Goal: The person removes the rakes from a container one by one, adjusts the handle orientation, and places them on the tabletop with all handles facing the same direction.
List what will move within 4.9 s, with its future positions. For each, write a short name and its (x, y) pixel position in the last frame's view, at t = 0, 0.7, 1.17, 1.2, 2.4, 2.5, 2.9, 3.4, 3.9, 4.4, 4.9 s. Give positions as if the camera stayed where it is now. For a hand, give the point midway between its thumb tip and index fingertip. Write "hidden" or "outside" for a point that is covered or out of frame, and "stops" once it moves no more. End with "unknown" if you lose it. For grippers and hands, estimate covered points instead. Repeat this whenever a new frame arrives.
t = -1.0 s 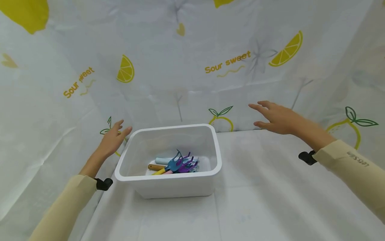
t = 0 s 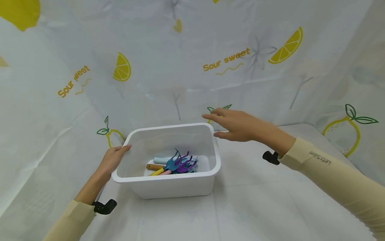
blue rake with yellow handle: (166, 168) (166, 168) (166, 168) (166, 168) (166, 168) (166, 168) (166, 168) (165, 170) (166, 170) (162, 166) (163, 160)
right hand: (213, 127) (177, 137) (169, 136) (169, 136) (157, 164) (157, 167) (154, 176) (156, 176) (158, 176) (154, 169) (153, 163)

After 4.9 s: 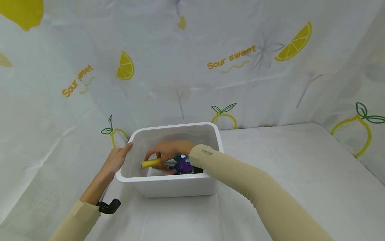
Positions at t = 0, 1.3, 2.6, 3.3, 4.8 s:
blue rake with yellow handle: (167, 159) (177, 138) (239, 126) (256, 138) (255, 148)
right hand: (156, 163) (167, 140) (227, 126) (247, 137) (246, 150)

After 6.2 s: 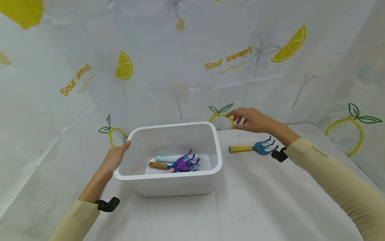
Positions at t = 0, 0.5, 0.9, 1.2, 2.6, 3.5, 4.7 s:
right hand: (235, 123) (229, 119) (216, 118) (206, 121) (174, 129) (160, 136) (157, 160)

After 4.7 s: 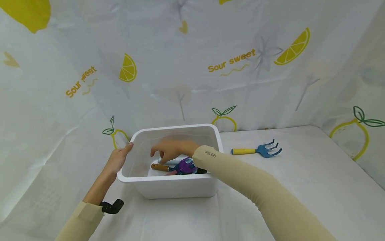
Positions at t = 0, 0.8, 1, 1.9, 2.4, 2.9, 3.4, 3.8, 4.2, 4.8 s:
purple rake with pink handle: (180, 169) (180, 169) (180, 169) (177, 170) (175, 165) (174, 157) (173, 150) (173, 145) (174, 141) (189, 132)
right hand: (160, 162) (169, 176) (169, 177) (164, 174) (160, 169) (161, 160) (161, 152) (161, 147) (161, 144) (173, 133)

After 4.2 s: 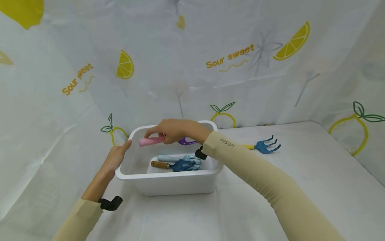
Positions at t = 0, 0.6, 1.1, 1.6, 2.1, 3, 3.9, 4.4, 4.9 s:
purple rake with pink handle: (172, 139) (186, 130) (212, 126) (239, 127) (257, 135) (266, 159) (263, 164) stops
right hand: (159, 142) (171, 131) (194, 126) (220, 127) (240, 136) (253, 159) (250, 165) (250, 166) (249, 160)

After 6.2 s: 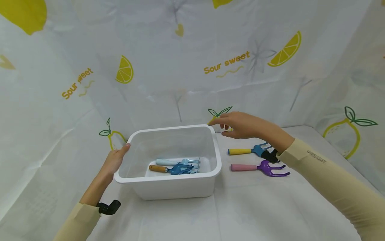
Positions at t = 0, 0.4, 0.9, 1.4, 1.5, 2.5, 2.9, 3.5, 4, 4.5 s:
right hand: (220, 132) (202, 130) (181, 137) (166, 146) (166, 147) (164, 154) (167, 160) (170, 164) (172, 167) (172, 168)

